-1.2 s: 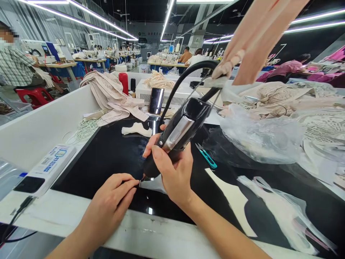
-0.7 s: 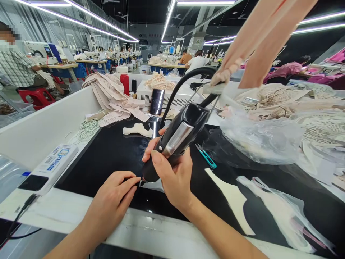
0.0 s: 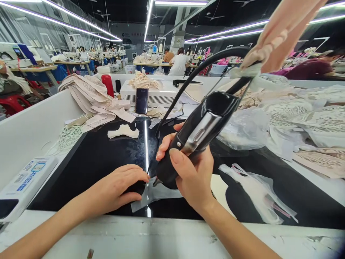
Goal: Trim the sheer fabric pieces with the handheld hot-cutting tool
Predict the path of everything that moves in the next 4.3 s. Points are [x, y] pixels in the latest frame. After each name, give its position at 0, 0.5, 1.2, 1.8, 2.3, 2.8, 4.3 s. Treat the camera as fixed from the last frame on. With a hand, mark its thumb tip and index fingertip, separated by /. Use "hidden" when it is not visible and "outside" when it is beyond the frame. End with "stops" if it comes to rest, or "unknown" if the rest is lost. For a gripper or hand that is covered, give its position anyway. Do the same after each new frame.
black handheld hot-cutting tool: [197, 135] [184, 134] [182, 144] [179, 150] [195, 139] [207, 133] [204, 143]
sheer gray fabric piece: [155, 194] [153, 193] [149, 197] [144, 198] [150, 179] [156, 184] [150, 186]
left hand: [140, 195]/[150, 184] [135, 217]/[149, 181] [139, 218]/[153, 179] [142, 214]/[157, 177] [139, 184]/[139, 183] [137, 174]/[144, 174] [148, 208]/[159, 179]
right hand: [165, 147]/[178, 138] [150, 151]/[166, 141] [148, 160]/[160, 146] [149, 166]/[156, 146] [167, 151]/[172, 136] [176, 143]/[186, 136] [173, 157]/[184, 145]

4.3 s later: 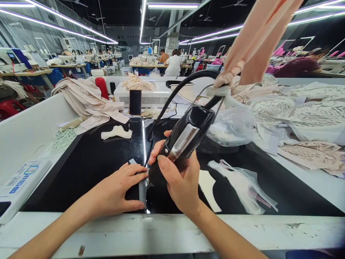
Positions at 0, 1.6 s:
sheer gray fabric piece: [142, 184] [151, 179]
left hand: [140, 205]/[151, 177] [145, 213]/[149, 185]

